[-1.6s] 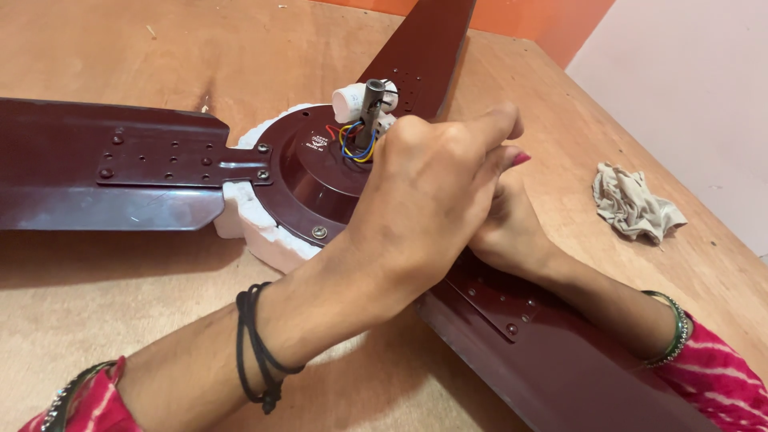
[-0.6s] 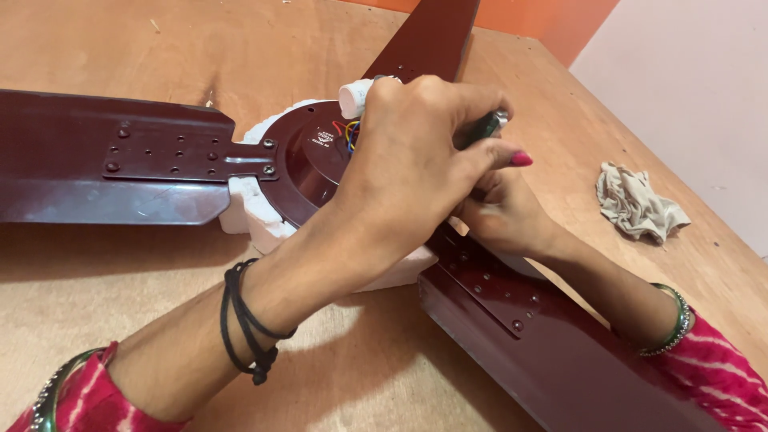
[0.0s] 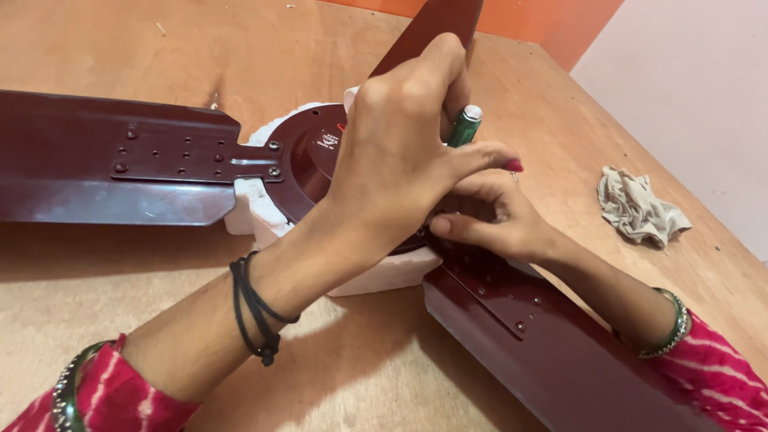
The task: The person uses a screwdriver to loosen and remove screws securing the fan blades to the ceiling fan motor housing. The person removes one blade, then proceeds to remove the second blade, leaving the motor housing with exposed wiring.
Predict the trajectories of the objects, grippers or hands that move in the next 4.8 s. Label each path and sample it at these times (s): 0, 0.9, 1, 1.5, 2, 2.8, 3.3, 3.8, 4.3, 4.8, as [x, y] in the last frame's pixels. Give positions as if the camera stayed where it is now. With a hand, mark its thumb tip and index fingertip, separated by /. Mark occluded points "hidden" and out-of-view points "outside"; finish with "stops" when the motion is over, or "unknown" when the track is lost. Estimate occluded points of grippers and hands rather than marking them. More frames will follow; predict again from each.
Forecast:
green screwdriver: [462, 134] [497, 140] [499, 135] [501, 136] [500, 137] [495, 136] [479, 146] [487, 137] [488, 138] [490, 145]
left hand: [517, 147]/[451, 103] [478, 154]/[540, 114] [478, 151]/[537, 110] [481, 154]/[537, 111] [488, 154]/[542, 114] [483, 147]/[520, 118] [473, 144]/[501, 125] [474, 144]/[512, 128] [473, 141]/[499, 134] [476, 154]/[500, 125]
right hand: [443, 223]/[424, 207] [448, 208]/[442, 198] [448, 208]/[443, 200] [448, 209]/[444, 202] [448, 208]/[442, 199] [444, 212]/[436, 199] [446, 209]/[438, 199] [448, 199]/[444, 197] [444, 205]/[441, 195] [443, 209]/[442, 201]

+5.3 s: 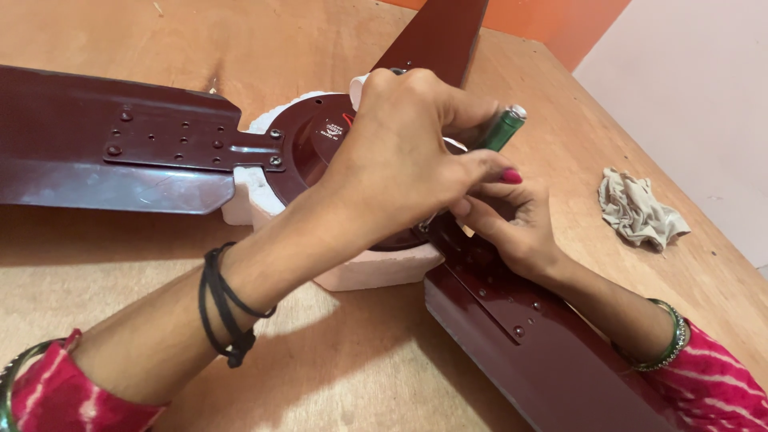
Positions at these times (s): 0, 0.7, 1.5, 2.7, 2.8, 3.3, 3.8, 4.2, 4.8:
green screwdriver: [494, 140] [504, 156] [521, 152] [514, 158] [510, 155] [515, 160] [519, 155] [515, 153] [493, 145]
left hand: [495, 154]/[500, 119] [523, 180]/[524, 118] [501, 170]/[532, 132] [495, 176]/[517, 138] [492, 171]/[516, 133] [493, 171]/[521, 144] [507, 167]/[509, 142] [511, 168]/[502, 147] [508, 148]/[478, 117]
right hand: [462, 203]/[449, 197] [472, 204]/[467, 196] [467, 201]/[459, 194] [459, 209]/[455, 194] [458, 211]/[452, 196] [463, 210]/[463, 198] [464, 209]/[477, 204] [463, 213]/[474, 210] [460, 200]/[448, 195]

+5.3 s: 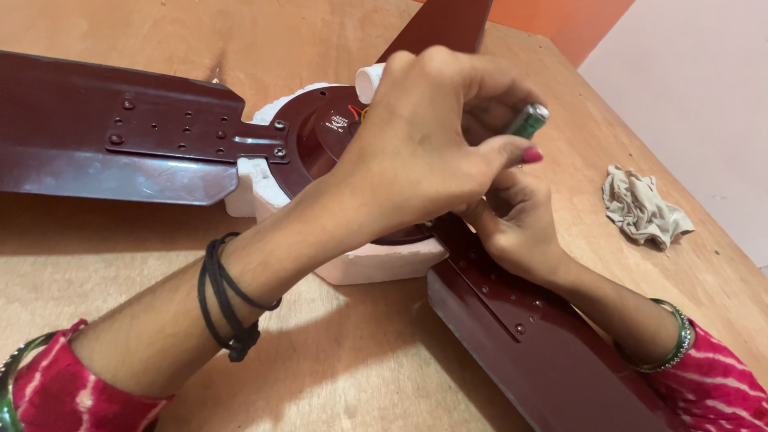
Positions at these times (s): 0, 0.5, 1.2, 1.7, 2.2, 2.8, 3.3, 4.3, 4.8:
green screwdriver: [518, 132] [484, 127] [496, 127] [527, 135] [506, 142] [507, 126] [523, 135] [511, 143] [494, 137]
left hand: [524, 144]/[529, 102] [535, 145]/[509, 88] [542, 146]/[528, 90] [524, 144]/[528, 111] [498, 129]/[544, 75] [524, 136]/[520, 97] [504, 151]/[557, 69] [492, 149]/[530, 97] [522, 173]/[479, 120]

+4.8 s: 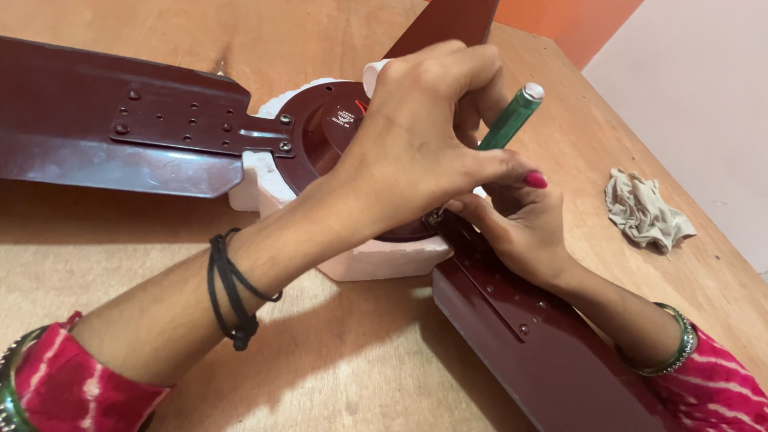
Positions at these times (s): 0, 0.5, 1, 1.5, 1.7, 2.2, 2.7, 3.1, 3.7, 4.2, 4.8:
green screwdriver: [499, 134] [510, 132] [529, 133] [507, 133] [527, 135] [504, 136] [543, 127] [499, 128] [541, 137] [520, 102] [482, 78]
left hand: [528, 170]/[484, 116] [504, 149]/[527, 78] [513, 145]/[576, 70] [528, 153]/[564, 66] [521, 152]/[575, 88] [515, 165]/[538, 78] [530, 147]/[572, 78] [530, 149]/[521, 76] [543, 154]/[557, 100] [552, 124]/[536, 71] [469, 92]/[450, 74]
right hand: [460, 199]/[460, 175] [463, 199]/[453, 184] [466, 197]/[456, 185] [465, 198]/[460, 181] [471, 195]/[465, 189] [468, 198]/[456, 187] [478, 196]/[468, 190] [469, 204]/[458, 184] [474, 193]/[463, 187] [479, 191]/[472, 164] [432, 211]/[447, 202]

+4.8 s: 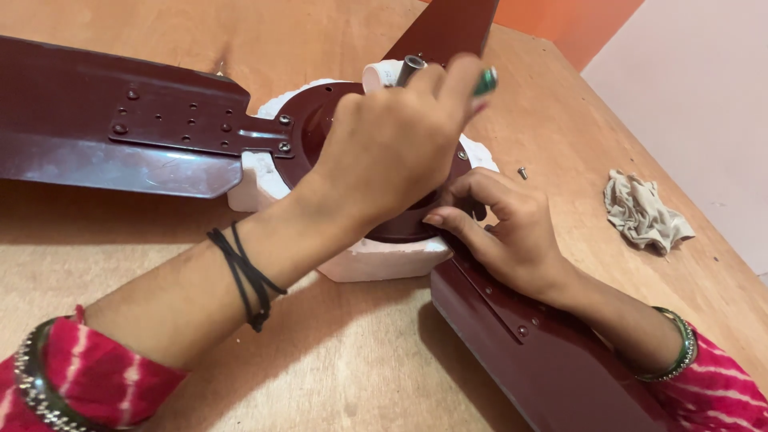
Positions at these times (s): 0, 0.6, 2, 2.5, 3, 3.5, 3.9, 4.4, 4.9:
green screwdriver: [482, 84] [468, 123] [491, 338] [482, 336] [482, 335] [477, 305] outside [551, 306] [570, 294]
maroon fan blade: [571, 364] [571, 364] [576, 360] [576, 363] [578, 366] [599, 384] [679, 381] [690, 235] [713, 198]
small metal screw: hidden hidden [532, 159] [530, 168] [514, 185] stops
left hand: [470, 98]/[451, 80] [436, 127]/[435, 113] [518, 405]/[498, 380] [523, 379]/[502, 378] [524, 359]/[507, 378] [522, 420]/[515, 385] outside/[541, 397] [560, 299]/[514, 293] [591, 251]/[479, 262]
right hand: [432, 214]/[447, 206] [443, 222]/[439, 213] [536, 152]/[539, 153] [540, 166]/[532, 163] [540, 158]/[533, 134] [520, 237]/[480, 171] [549, 363]/[513, 287] [720, 328]/[687, 293] [726, 251]/[739, 227]

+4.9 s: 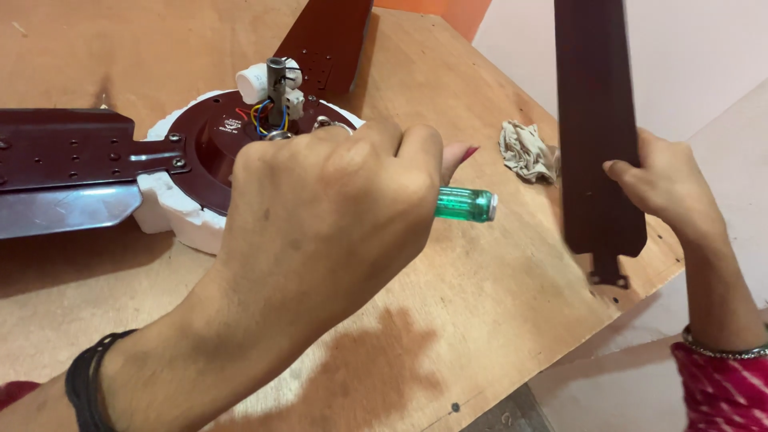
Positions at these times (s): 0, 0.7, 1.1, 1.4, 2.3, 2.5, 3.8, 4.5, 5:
green screwdriver: [454, 203] [416, 164] [402, 123] [402, 178] [405, 156] [409, 157] [337, 111] [234, 72] [227, 75]
maroon fan blade: [598, 126] [472, 139] [477, 150] [483, 147] stops
maroon ceiling fan: [234, 138] [234, 138] [234, 138] [234, 138] [290, 141] [286, 144] [274, 149] [253, 155] [253, 155]
white foam base: [192, 222] [192, 222] [192, 222] [192, 222] [282, 230] [278, 233] [281, 216] stops
left hand: [462, 162]/[376, 194] [421, 122]/[335, 165] [423, 129]/[357, 138] [465, 192]/[412, 122] [176, 138]/[110, 66] [174, 137]/[107, 64] [172, 191]/[80, 131] [267, 263]/[190, 196] [234, 228]/[197, 194]
right hand: [608, 164]/[614, 142] [480, 183]/[483, 162] [468, 175]/[484, 175] [420, 231]/[405, 206] [390, 158]/[399, 158] [388, 163]/[399, 170] [327, 138]/[327, 88] [232, 93]/[230, 15] [230, 99]/[227, 20]

